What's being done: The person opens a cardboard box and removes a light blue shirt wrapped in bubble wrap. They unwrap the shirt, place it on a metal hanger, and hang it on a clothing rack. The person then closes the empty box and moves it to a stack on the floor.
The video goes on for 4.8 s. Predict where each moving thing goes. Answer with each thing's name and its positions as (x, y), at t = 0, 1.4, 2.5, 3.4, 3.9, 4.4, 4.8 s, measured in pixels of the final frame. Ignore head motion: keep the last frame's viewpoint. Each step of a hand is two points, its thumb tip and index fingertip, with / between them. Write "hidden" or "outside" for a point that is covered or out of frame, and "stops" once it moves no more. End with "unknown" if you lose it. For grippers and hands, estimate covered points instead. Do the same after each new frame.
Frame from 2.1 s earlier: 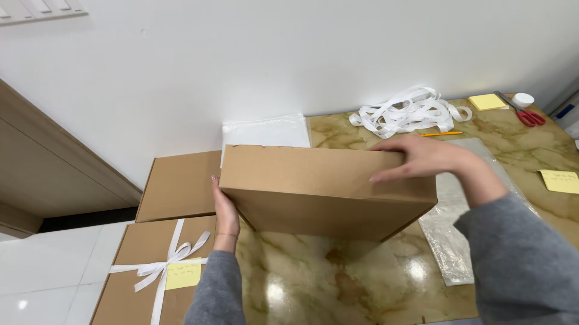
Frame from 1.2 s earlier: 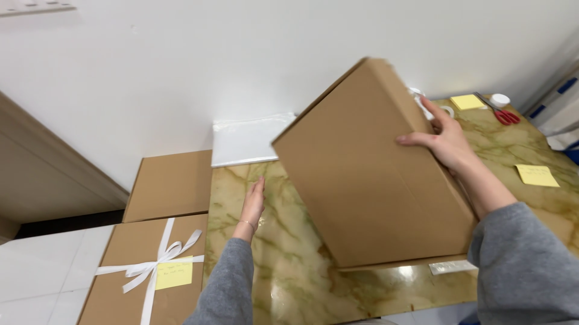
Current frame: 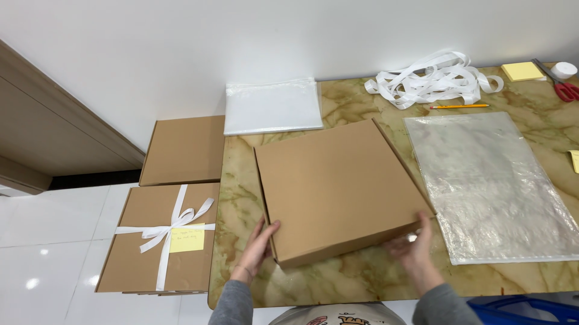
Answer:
brown cardboard box: (339, 191) (318, 204) (315, 170) (319, 168) (310, 163) (303, 143) (303, 143)
light blue shirt: hidden hidden (319, 172) (319, 172) (322, 177) (366, 196) (469, 228)
clear plastic zip bag: hidden hidden (308, 175) (310, 176) (313, 181) (358, 205) (447, 247)
left hand: (278, 223)/(268, 214) (250, 244)/(241, 253) (234, 79)/(222, 57) (276, 191)/(260, 178) (282, 185)/(262, 184) (395, 214)/(407, 194) (389, 232)/(400, 241)
right hand: (419, 211)/(406, 221) (397, 212)/(393, 223) (375, 142)/(378, 142) (387, 175)/(388, 168) (394, 211)/(395, 201) (385, 199)/(371, 201) outside/(542, 224)

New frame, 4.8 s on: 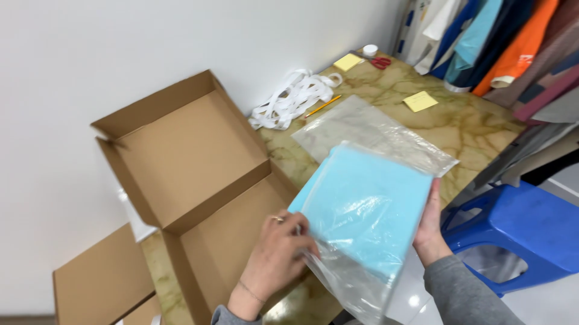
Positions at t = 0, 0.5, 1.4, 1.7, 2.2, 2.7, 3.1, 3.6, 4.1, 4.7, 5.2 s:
light blue shirt: (364, 206) (405, 158) (355, 122) (353, 120) (352, 122) (351, 127) (354, 115) stops
clear plastic zip bag: (364, 227) (388, 176) (349, 134) (348, 132) (348, 133) (347, 137) (350, 127) (375, 141) (368, 147) (363, 150) (364, 150)
left hand: (307, 254)/(316, 257) (307, 163)/(339, 160) (315, 144)/(315, 150) (313, 148)/(314, 154) (311, 149)/(314, 153) (312, 157)/(313, 159) (321, 139)/(318, 139) (370, 189)/(373, 175) (446, 151)/(439, 144) (451, 160)/(446, 158) (448, 159)/(442, 160)
right hand: (436, 176)/(403, 173) (491, 142)/(442, 136) (384, 107)/(386, 107) (383, 107)/(383, 106) (382, 106)/(383, 105) (380, 107)/(382, 104) (389, 106)/(388, 100) (448, 137)/(441, 129) (450, 159)/(449, 149) stops

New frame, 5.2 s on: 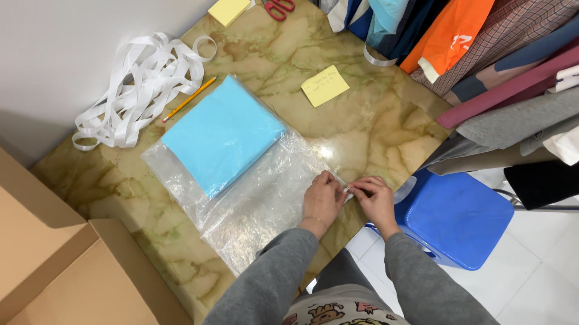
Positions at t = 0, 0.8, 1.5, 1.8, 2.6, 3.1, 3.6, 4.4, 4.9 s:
light blue shirt: (223, 135) (223, 135) (223, 135) (223, 135) (223, 135) (221, 140) (260, 174) (379, 280) (341, 215)
clear plastic zip bag: (246, 176) (260, 174) (258, 170) (257, 169) (265, 174) (264, 179) (262, 183) (260, 168) (260, 168)
left hand: (347, 194)/(339, 194) (254, 284)/(248, 281) (281, 264)/(272, 252) (277, 258)/(272, 251) (251, 259)/(250, 255) (192, 154)/(188, 142) (220, 134)/(203, 125) (261, 192)/(245, 158) (259, 224)/(282, 210)
right hand: (349, 189)/(350, 186) (351, 186)/(350, 184) (349, 188)/(348, 185) (350, 188)/(347, 183) (257, 170)/(266, 161) (240, 169)/(246, 177) (288, 202)/(289, 197) (421, 318)/(418, 295) (395, 204)/(379, 199)

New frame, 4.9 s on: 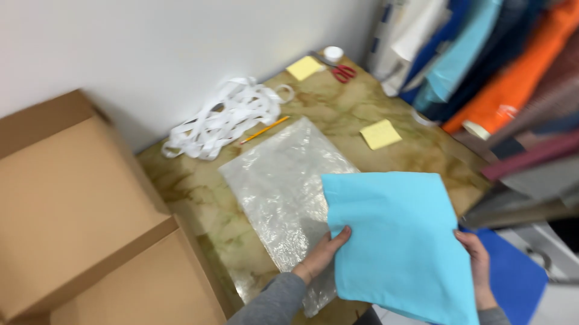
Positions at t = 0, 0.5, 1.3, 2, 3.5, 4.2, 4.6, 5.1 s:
light blue shirt: (400, 242) (316, 213) (312, 209) (312, 209) (312, 209) (312, 209) (312, 209) (318, 203)
clear plastic zip bag: (294, 203) (294, 203) (294, 203) (294, 203) (314, 200) (312, 205) (309, 197) (309, 197)
left hand: (347, 227)/(351, 227) (296, 233)/(281, 236) (252, 161)/(240, 151) (265, 216)/(249, 202) (311, 311)/(312, 312) (308, 310)/(307, 315) (282, 226)/(269, 228) (309, 180)/(289, 185)
right hand: (455, 234)/(436, 230) (352, 197)/(350, 191) (286, 145)/(278, 133) (345, 163)/(334, 153) (322, 302)/(318, 302) (402, 222)/(401, 218) (352, 184)/(349, 181) (335, 180)/(334, 175)

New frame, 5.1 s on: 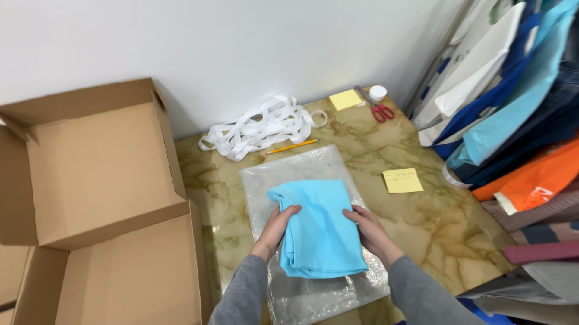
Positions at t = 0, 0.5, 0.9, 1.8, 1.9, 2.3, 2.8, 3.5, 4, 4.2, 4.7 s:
light blue shirt: (319, 227) (345, 246) (382, 322) outside outside outside outside outside outside outside outside
left hand: (308, 200)/(293, 201) (313, 241)/(304, 218) outside/(338, 275) outside outside outside outside outside outside outside outside
right hand: (340, 210)/(342, 205) (388, 246)/(394, 236) outside outside outside outside outside outside outside outside outside

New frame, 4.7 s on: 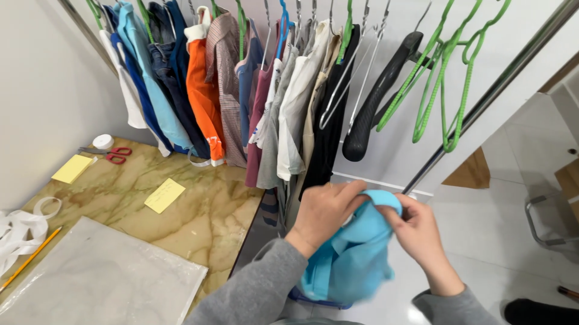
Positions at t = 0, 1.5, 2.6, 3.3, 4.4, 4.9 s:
light blue shirt: (351, 251) (286, 169) (299, 222) (297, 200) (175, 212) outside
silver metal hanger: (342, 79) (353, 70) (399, 231) (338, 210) (257, 175) (236, 274)
left hand: (362, 194)/(364, 187) (276, 141)/(285, 127) (283, 182)/(294, 166) (314, 200)/(322, 180) (232, 199)/(230, 156) outside
right hand: (380, 205)/(379, 204) (344, 83)/(350, 65) (433, 303)/(430, 268) (377, 255)/(365, 228) (306, 208)/(285, 181) (307, 283)/(275, 273)

